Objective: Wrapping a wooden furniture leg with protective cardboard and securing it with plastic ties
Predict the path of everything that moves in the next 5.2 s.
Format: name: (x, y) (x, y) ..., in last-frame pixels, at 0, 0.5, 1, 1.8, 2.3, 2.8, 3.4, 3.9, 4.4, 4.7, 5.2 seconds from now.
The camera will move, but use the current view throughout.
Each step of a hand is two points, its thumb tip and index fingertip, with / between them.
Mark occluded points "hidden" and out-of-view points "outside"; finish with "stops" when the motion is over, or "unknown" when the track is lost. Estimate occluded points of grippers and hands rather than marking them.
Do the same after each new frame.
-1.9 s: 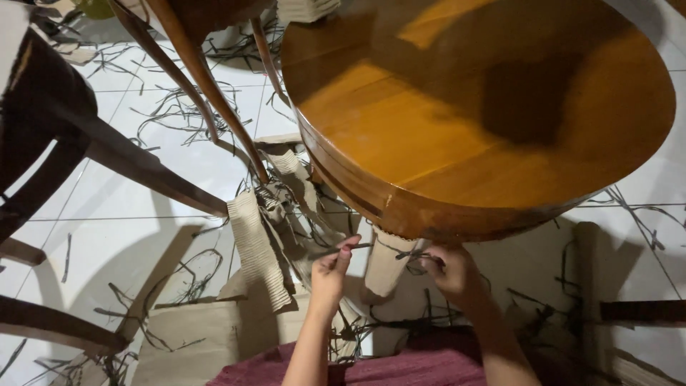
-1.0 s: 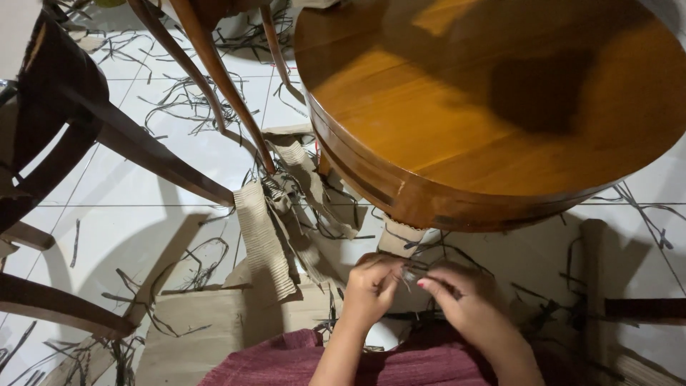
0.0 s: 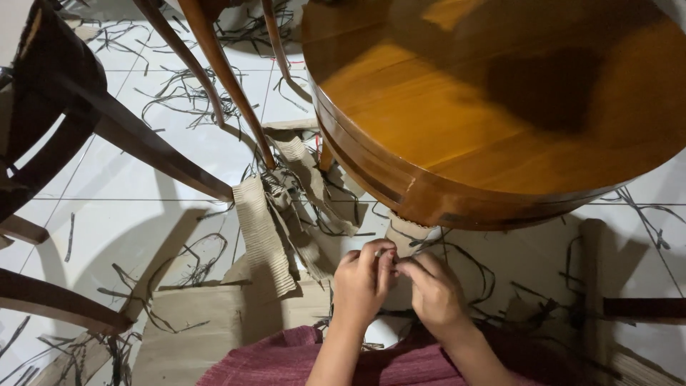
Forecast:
black plastic tie: (392, 259) (402, 264) (398, 259) (414, 255) (412, 263) (416, 263) (410, 268) (404, 266) (397, 259) stops
left hand: (390, 254)/(389, 247) (402, 269)/(403, 268) (374, 265)/(366, 260) (400, 268)/(405, 264) (404, 261)/(408, 259) (403, 268)/(400, 274) (404, 270)/(406, 260) (402, 263)/(408, 265) (400, 263)/(405, 270) (398, 263)/(404, 268) (399, 266)/(402, 265)
right hand: (416, 270)/(398, 267) (412, 269)/(406, 267) (425, 262)/(416, 262) (428, 250)/(422, 254) (421, 268)/(421, 269) (434, 268)/(428, 259) (409, 273)/(409, 264) (411, 269)/(407, 264) stops

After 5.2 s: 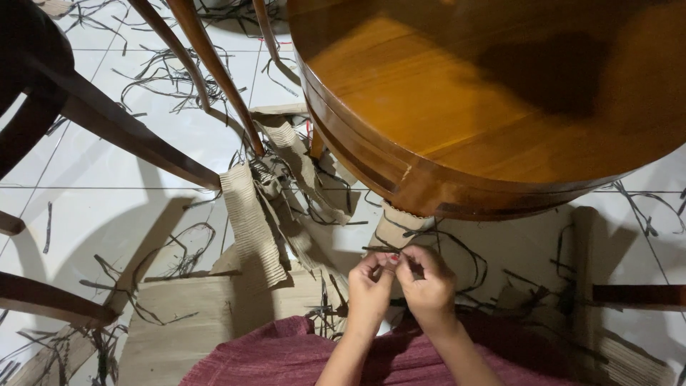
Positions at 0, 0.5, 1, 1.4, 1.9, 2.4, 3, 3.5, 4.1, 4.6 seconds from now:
black plastic tie: hidden hidden hidden hidden hidden hidden (394, 298) (419, 283) (432, 286) (391, 275)
left hand: (395, 259)/(398, 257) (399, 262)/(403, 253) (394, 262)/(400, 250) (392, 261)/(398, 250) (383, 260)/(394, 250) (382, 293)/(375, 301) (401, 363)/(403, 353) (418, 316)/(414, 311) (409, 289)/(415, 296) (370, 270)/(378, 280)
right hand: (404, 257)/(406, 255) (403, 260)/(400, 256) (410, 258)/(402, 254) (409, 254)/(404, 253) (429, 258)/(416, 256) (460, 261)/(456, 264) (412, 284)/(422, 276) (435, 260)/(450, 267) (460, 252)/(458, 255) (419, 281)/(414, 292)

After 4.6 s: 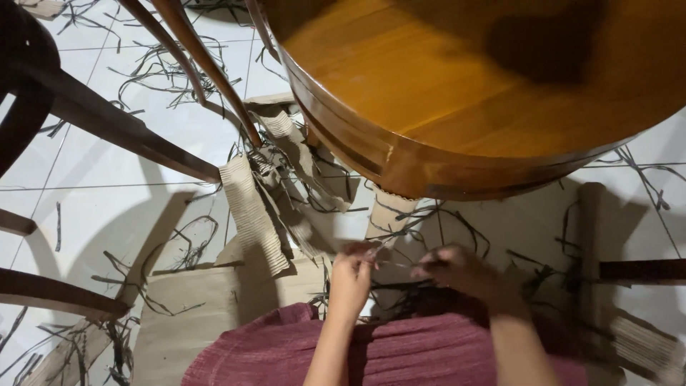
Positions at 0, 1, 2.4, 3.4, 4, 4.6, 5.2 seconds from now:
black plastic tie: (391, 261) (387, 240) (385, 260) (386, 254) (388, 257) stops
left hand: (370, 256)/(379, 266) (361, 225)/(372, 217) (390, 256)/(393, 253) (387, 268)/(384, 267) (388, 264)/(388, 259) (389, 268)/(387, 264) (383, 270)/(385, 272)
right hand: (419, 265)/(415, 277) (401, 231)/(399, 230) (404, 282)/(390, 279) (385, 254)/(386, 262) (403, 265)/(406, 262) (385, 251)/(384, 256) (391, 256)/(389, 264)

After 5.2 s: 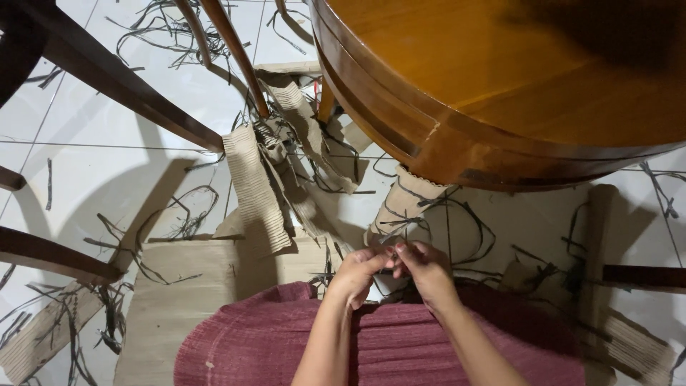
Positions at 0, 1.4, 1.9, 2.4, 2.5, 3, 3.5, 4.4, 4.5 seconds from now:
black plastic tie: (391, 248) (390, 236) (392, 236) (397, 233) (396, 233) (395, 240) (400, 248) (396, 240) (397, 240)
left hand: (389, 256)/(390, 258) (363, 235)/(367, 239) (378, 242)/(377, 253) (401, 239)/(399, 242) (398, 239)/(396, 240) (401, 246)/(396, 237) (407, 261)/(406, 249) (405, 237)/(402, 241) (404, 238)/(403, 241)
right hand: (398, 243)/(395, 251) (430, 238)/(419, 237) (416, 232)/(409, 231) (412, 240)/(413, 232) (410, 239)/(412, 234) (413, 250)/(413, 243) (410, 257)/(409, 250) stops

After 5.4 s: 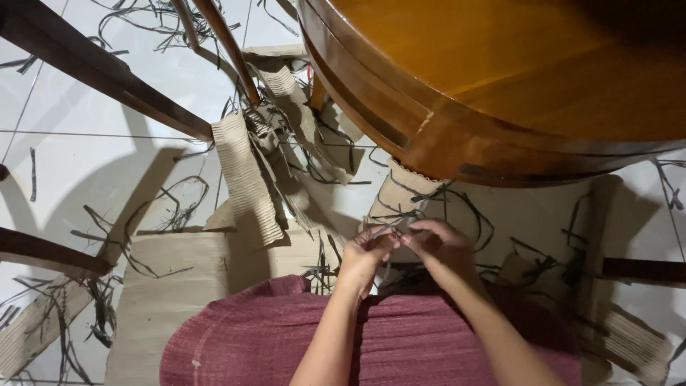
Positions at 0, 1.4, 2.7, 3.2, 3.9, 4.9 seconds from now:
black plastic tie: (393, 231) (349, 215) (349, 215) (354, 209) (345, 208) (345, 208)
left hand: (396, 241)/(393, 233) (361, 223)/(360, 224) (369, 222)/(362, 227) (344, 219)/(352, 213) (385, 355)/(364, 319) (388, 362)/(368, 326)
right hand: (404, 240)/(410, 227) (364, 223)/(362, 218) (373, 220)/(374, 215) (381, 212)/(385, 208) (368, 263)/(377, 271) (387, 248)/(373, 242)

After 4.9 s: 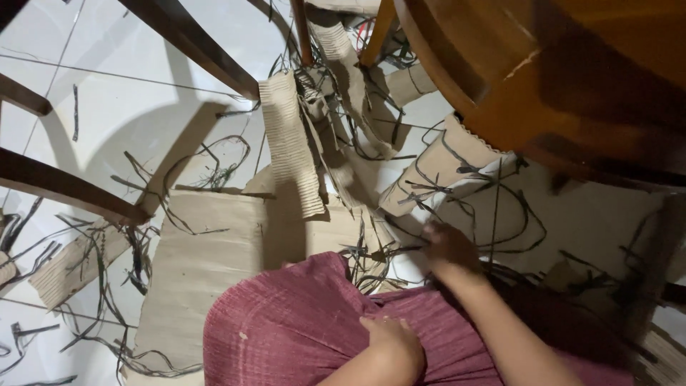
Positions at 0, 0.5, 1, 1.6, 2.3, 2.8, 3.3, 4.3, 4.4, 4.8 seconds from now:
black plastic tie: hidden (390, 267) (437, 246) (429, 254) (440, 212) (399, 209) (401, 215) (402, 225) (401, 226) (405, 219)
left hand: (425, 360)/(403, 318) (422, 354)/(407, 322) (413, 285)/(387, 267) (431, 250)/(435, 263) (371, 216)/(379, 212) (381, 180)/(385, 184) (367, 212)/(373, 207) (413, 252)/(413, 246) (405, 242)/(403, 231) (406, 219)/(401, 212)
right hand: (437, 244)/(420, 234) (394, 265)/(399, 269) (453, 235)/(454, 242) (431, 269)/(425, 263) (505, 202)/(503, 200) (432, 192)/(430, 188) (424, 205)/(428, 207) (411, 230)/(410, 234) (408, 227)/(409, 240) (405, 237)/(408, 242)

